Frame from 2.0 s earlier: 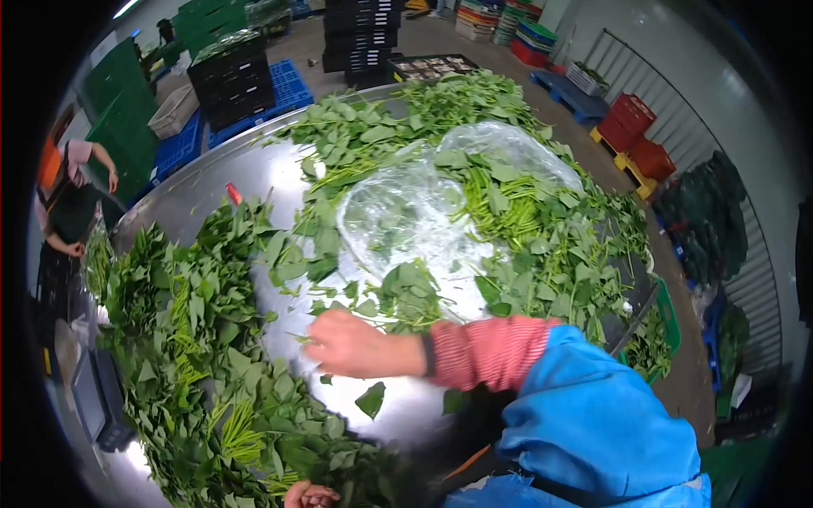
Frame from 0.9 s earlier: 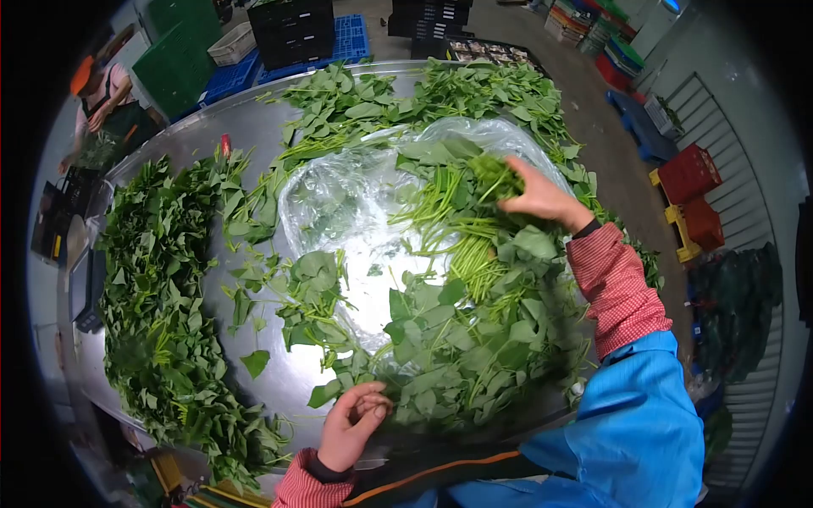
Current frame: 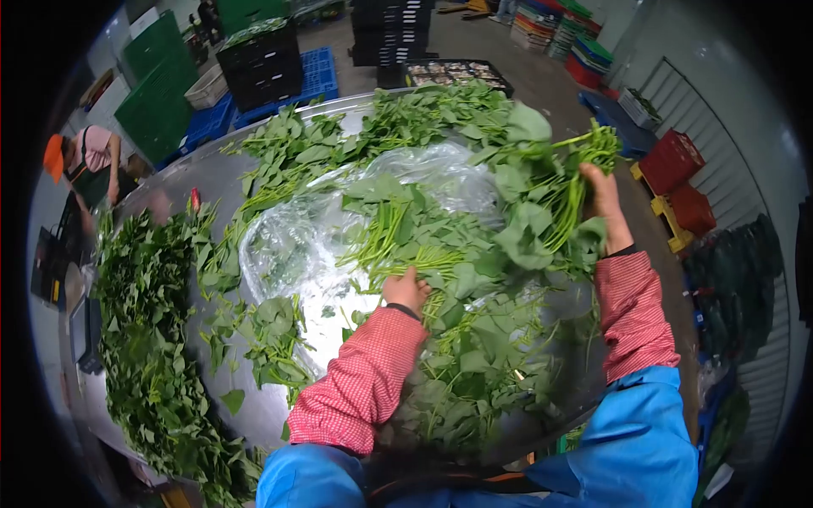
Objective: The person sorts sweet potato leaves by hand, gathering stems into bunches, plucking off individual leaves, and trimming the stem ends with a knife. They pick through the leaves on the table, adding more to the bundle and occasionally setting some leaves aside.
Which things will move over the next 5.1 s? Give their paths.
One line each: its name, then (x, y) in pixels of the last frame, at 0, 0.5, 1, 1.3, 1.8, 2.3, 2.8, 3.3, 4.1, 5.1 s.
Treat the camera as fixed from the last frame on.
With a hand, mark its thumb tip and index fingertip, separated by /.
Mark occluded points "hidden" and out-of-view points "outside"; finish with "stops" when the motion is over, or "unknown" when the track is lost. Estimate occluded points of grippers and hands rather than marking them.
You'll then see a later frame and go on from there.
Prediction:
bunch of sweet potato leaves: (556, 193) (563, 330) (487, 461) (410, 470) (421, 462) (432, 470) (421, 472) (418, 468) (432, 440) (362, 426)
dark-bladed knife: hidden hidden hidden hidden (540, 391) (473, 424) (508, 391) (524, 401) (520, 409) (520, 409)
left hand: (410, 263)/(411, 273) (520, 365)/(476, 265) (498, 439)/(495, 401) (409, 437)/(405, 420) (428, 447)/(425, 437) (444, 445)/(446, 432) (428, 443)/(429, 428) (399, 411)/(394, 372) (412, 475)/(385, 404) (320, 443)/(308, 404)
right hand: (584, 164)/(579, 158) (565, 295)/(568, 259) (453, 447)/(473, 387) (558, 386)/(570, 369) (548, 408)/(552, 399) (497, 454)/(499, 438) (521, 417)/(524, 410) (505, 437)/(537, 385) (427, 447)/(408, 440) (456, 430)/(458, 409)

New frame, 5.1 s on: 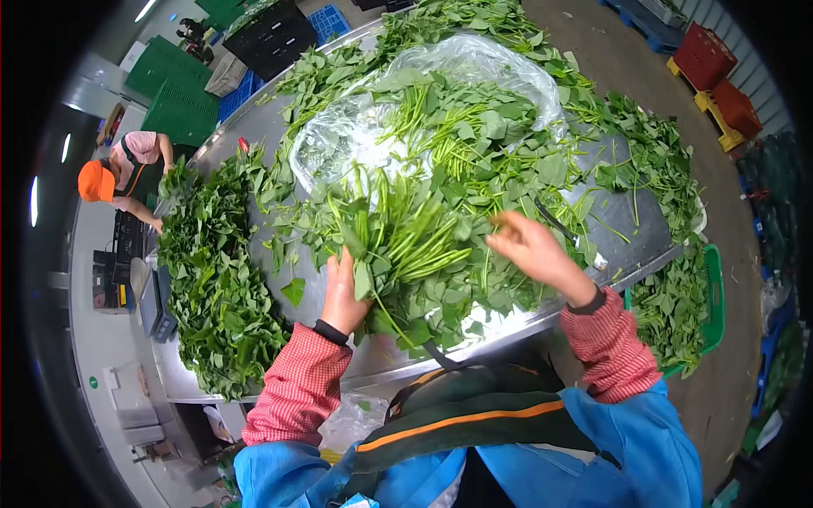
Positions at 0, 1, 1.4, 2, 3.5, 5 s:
bunch of sweet potato leaves: (400, 254) (412, 281) (370, 272) (390, 265) (384, 287) (407, 305)
left hand: (365, 290)/(349, 241) (370, 307)/(351, 263) (353, 315)/(330, 272) (364, 303)/(337, 255) (368, 336)/(349, 285) (379, 360)/(373, 299)
right hand: (488, 239)/(492, 226) (438, 263)/(430, 242) (474, 211)/(475, 200) (448, 219)/(452, 210) (517, 188)/(522, 189) (420, 223)/(421, 228)

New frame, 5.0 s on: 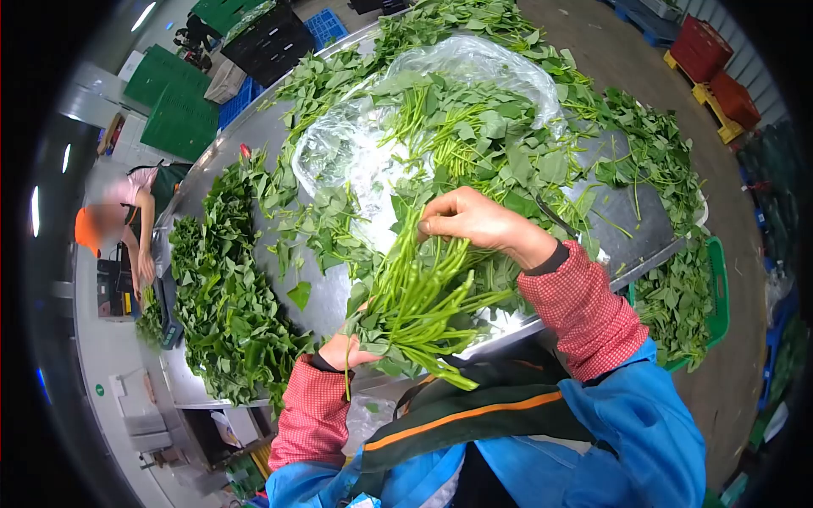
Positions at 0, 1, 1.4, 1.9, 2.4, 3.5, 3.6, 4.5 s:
bunch of sweet potato leaves: (413, 305) (376, 281) (382, 286) (350, 293) (321, 295) (377, 306) (388, 312) (378, 279)
left hand: (386, 360)/(379, 300) (372, 325)/(376, 305) (368, 337)/(374, 321) (342, 345)/(348, 320) (321, 346)/(334, 322) (354, 348)/(359, 303) (362, 365)/(366, 313) (327, 326)/(337, 280)
right hand: (423, 223)/(424, 228) (421, 248)/(425, 246) (448, 214)/(447, 199) (509, 197)/(518, 190) (431, 241)/(420, 229) (404, 254)/(395, 265) (410, 259)/(402, 260) (487, 151)/(502, 178)

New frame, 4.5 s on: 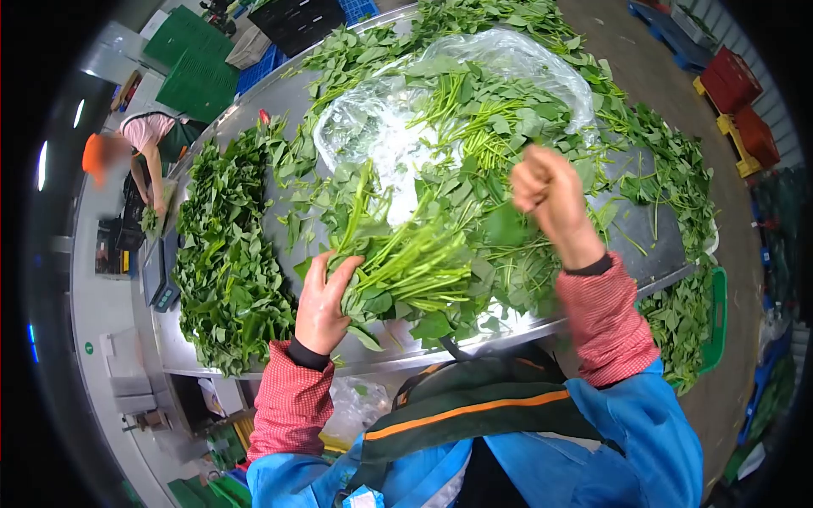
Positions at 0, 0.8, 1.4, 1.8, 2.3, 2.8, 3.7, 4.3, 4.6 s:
bunch of sweet potato leaves: (400, 264) (390, 262) (387, 260) (386, 250) (386, 260) (384, 245) (336, 259) (397, 254) (420, 252)
left hand: (340, 308)/(358, 261) (339, 303)/(347, 261) (366, 298)/(343, 252) (368, 295)/(338, 250) (371, 299)/(343, 256) (376, 292)/(347, 251) (333, 303)/(334, 279) (394, 312)/(384, 277) (424, 312)/(391, 266)
right hand: (535, 150)/(546, 180) (498, 196)/(507, 187) (515, 191)/(527, 174) (436, 239)/(442, 237) (541, 157)/(535, 161) (438, 233)/(454, 215) (506, 241)/(514, 221) (446, 249)/(422, 190) (448, 197)/(437, 188)

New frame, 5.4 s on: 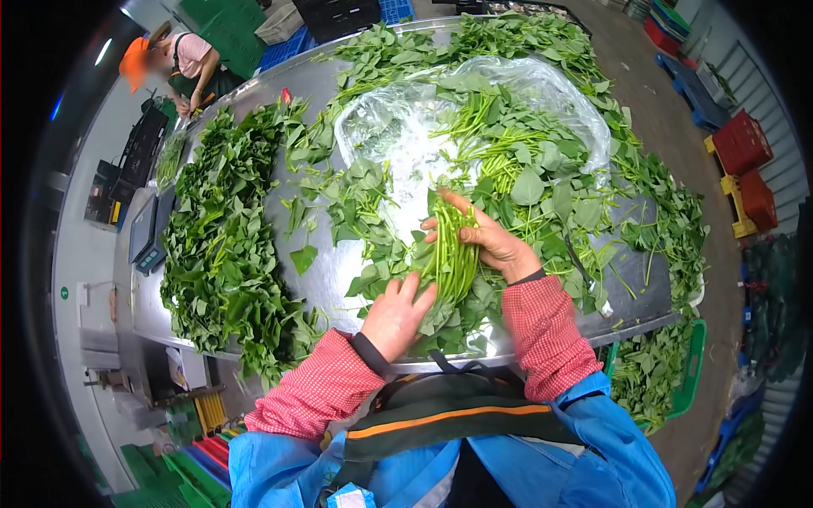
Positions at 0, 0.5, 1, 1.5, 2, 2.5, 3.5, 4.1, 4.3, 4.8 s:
bunch of sweet potato leaves: (447, 269) (487, 233) (428, 263) (429, 280) (437, 286) (431, 288) (519, 180) (424, 271) (407, 283) (479, 191)
left hand: (414, 331)/(432, 285) (390, 317)/(371, 290) (389, 270)/(437, 285) (436, 322)/(451, 315) (411, 325)/(434, 321) (412, 333)/(430, 334) (362, 304)/(369, 300) (393, 326)/(407, 321) (393, 325)/(404, 317) (332, 297)/(344, 297)
right hand: (459, 233)/(438, 199) (539, 167)/(532, 131) (411, 349)/(399, 318) (458, 311)/(452, 322) (482, 306)/(463, 309) (461, 310)/(445, 319) (528, 231)/(522, 234) (434, 309)/(430, 312) (408, 321)/(400, 321) (466, 260)/(464, 271)

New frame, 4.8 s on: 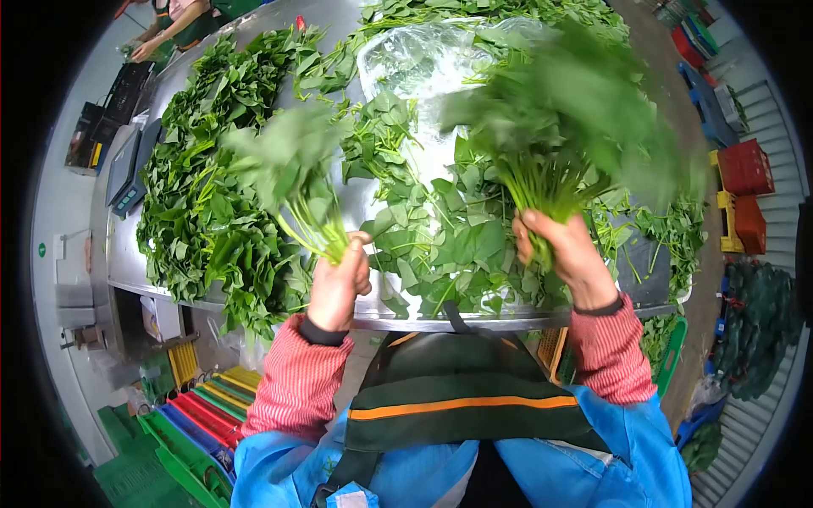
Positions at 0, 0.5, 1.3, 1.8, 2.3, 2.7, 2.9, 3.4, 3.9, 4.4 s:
bunch of sweet potato leaves: (553, 146) (442, 246) (447, 248) (419, 197) (370, 190) (377, 192) (400, 191) (396, 185) (412, 190) (387, 176)
leafy sweet potato sprig: hidden hidden hidden (554, 234) (561, 196) (534, 171) (463, 196) (447, 215) (442, 200) hidden
left hand: (357, 241)/(370, 241) (451, 296)/(461, 274) (453, 281)/(474, 289) (432, 269)/(440, 267) (403, 237)/(409, 232) (423, 242)/(433, 236) (454, 240)/(462, 235) (455, 225)/(455, 224) (470, 233)/(462, 222) (440, 208)/(445, 207)
right hand: (527, 215)/(520, 227) (476, 261)/(449, 271) (464, 275)/(469, 285) (583, 248)/(587, 246) (584, 253)/(579, 244) (561, 245)/(569, 240) (518, 276)/(518, 272) (511, 272)/(518, 270) (488, 268)/(497, 269) (535, 234)/(539, 237)

